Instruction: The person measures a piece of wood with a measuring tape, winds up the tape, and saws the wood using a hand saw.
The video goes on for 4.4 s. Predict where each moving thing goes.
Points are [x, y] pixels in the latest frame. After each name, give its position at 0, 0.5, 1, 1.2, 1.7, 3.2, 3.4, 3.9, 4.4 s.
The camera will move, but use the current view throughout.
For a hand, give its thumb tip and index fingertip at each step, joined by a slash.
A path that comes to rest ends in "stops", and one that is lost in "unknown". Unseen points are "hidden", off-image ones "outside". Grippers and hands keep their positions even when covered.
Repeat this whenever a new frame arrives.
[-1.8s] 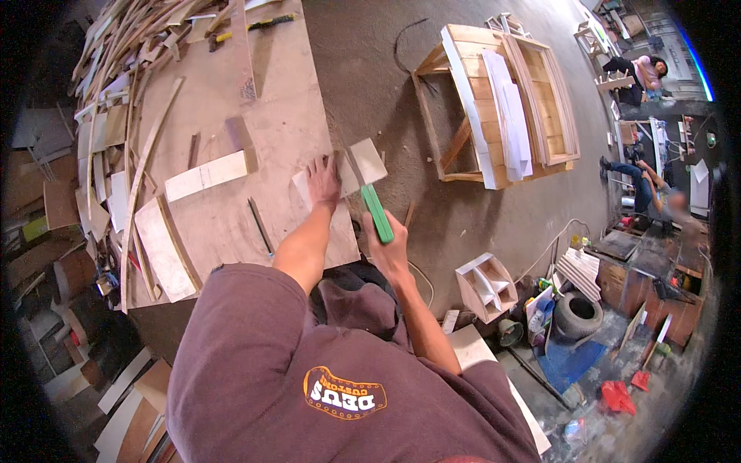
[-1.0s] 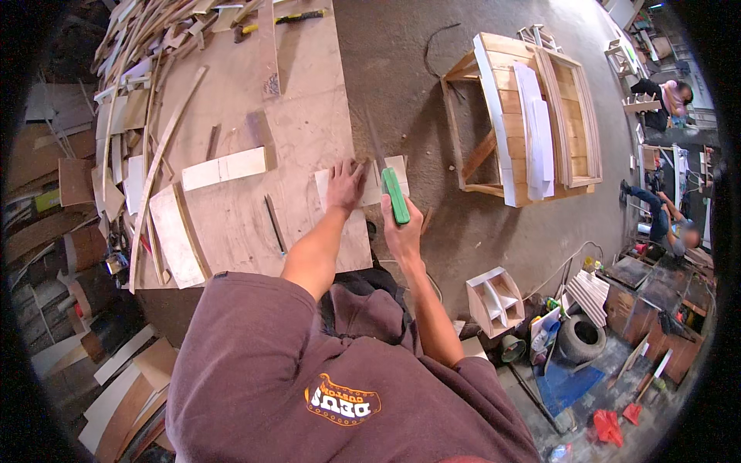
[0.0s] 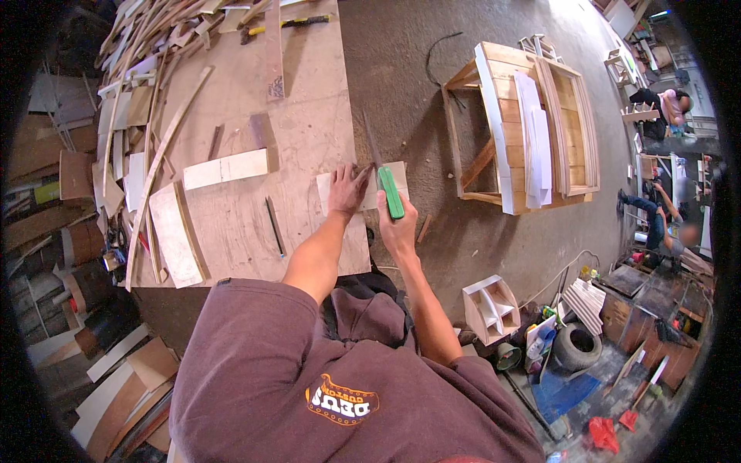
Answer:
hand saw with green handle: [383, 172] [382, 179] [389, 170] [391, 165] [389, 155] [382, 198] [384, 199] [378, 203] [382, 207]
right hand: [381, 194]/[384, 198] [379, 199]/[380, 203] [387, 187]/[389, 202] [393, 175]/[392, 192] [389, 146]/[390, 166] [376, 221]/[382, 230] [376, 222]/[380, 231] [368, 233]/[375, 242] [371, 236]/[376, 244]

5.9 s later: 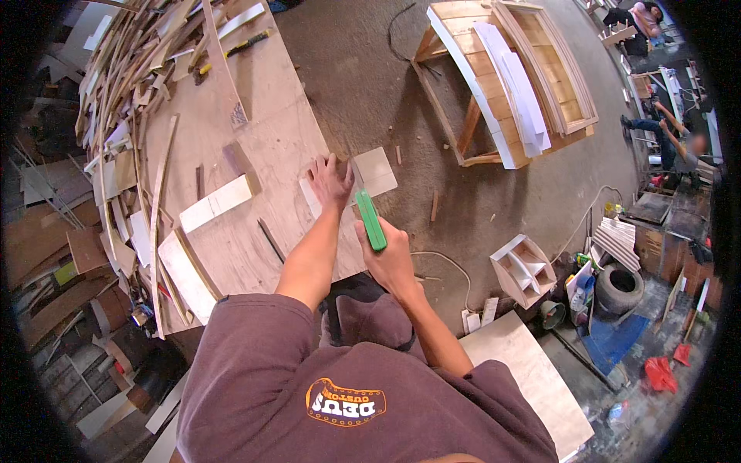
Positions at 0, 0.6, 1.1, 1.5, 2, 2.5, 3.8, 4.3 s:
hand saw with green handle: [362, 197] [366, 202] [366, 204] [364, 201] [365, 190] [361, 196] [361, 180] [355, 178]
right hand: [360, 224]/[369, 231] [362, 231]/[371, 238] [362, 229]/[372, 235] [363, 231]/[374, 237] [362, 214]/[375, 222] [359, 224]/[373, 231] [356, 202]/[367, 211] [350, 204]/[363, 213]

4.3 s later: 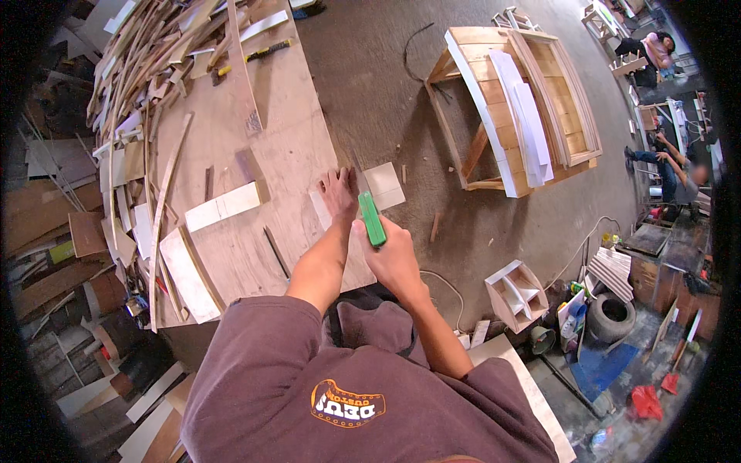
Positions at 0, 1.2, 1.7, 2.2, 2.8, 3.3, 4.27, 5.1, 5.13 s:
hand saw with green handle: [365, 198] [369, 204] [370, 204] [370, 205] [369, 203] [366, 195] [363, 177] stops
right hand: [358, 223]/[368, 232] [362, 231]/[373, 239] [365, 230]/[373, 235] [363, 229]/[375, 238] [363, 228]/[375, 239] [360, 217]/[372, 228] [356, 198]/[368, 205] [358, 193]/[366, 205] [359, 200]/[367, 212]

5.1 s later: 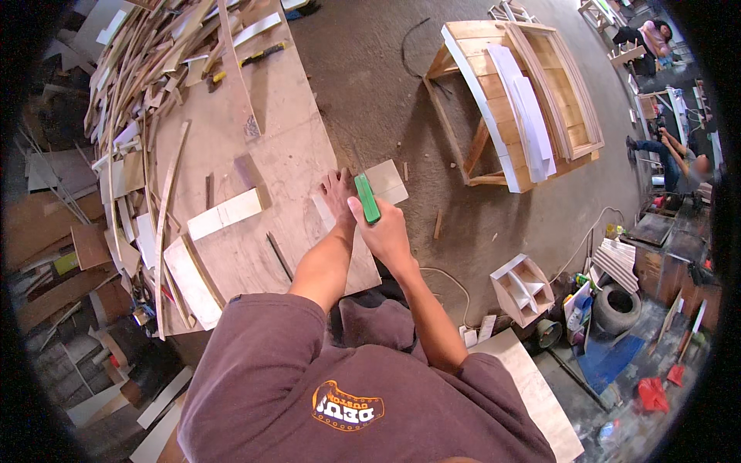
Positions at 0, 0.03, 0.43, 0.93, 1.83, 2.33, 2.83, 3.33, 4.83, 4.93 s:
hand saw with green handle: [361, 181] [361, 182] [363, 188] [372, 200] [367, 199] [372, 205] [373, 206] [372, 209] [371, 195] [358, 173]
right hand: [357, 201]/[366, 212] [359, 208]/[367, 219] [358, 212]/[371, 224] [367, 221]/[378, 232] [363, 224]/[373, 228] [370, 225]/[380, 233] [371, 226]/[381, 236] [369, 231]/[379, 234] [365, 219]/[373, 219] [356, 202]/[365, 203]

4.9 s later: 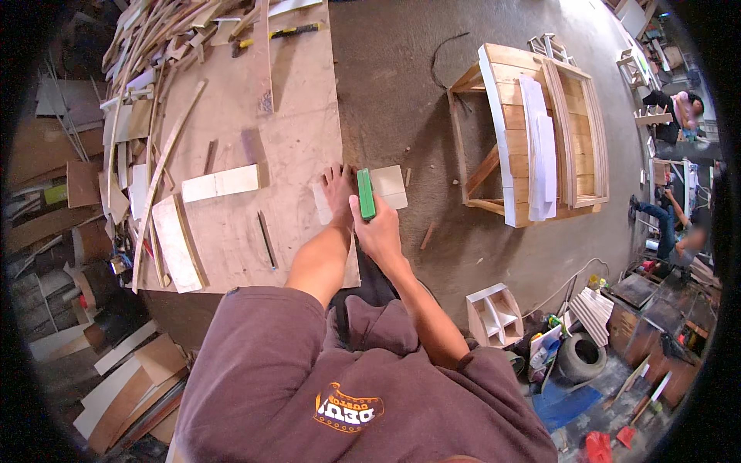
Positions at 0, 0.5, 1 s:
hand saw with green handle: [362, 176] [361, 175] [354, 193]
right hand: [354, 205]/[362, 207] [353, 202]/[363, 205] [346, 224]/[359, 227]

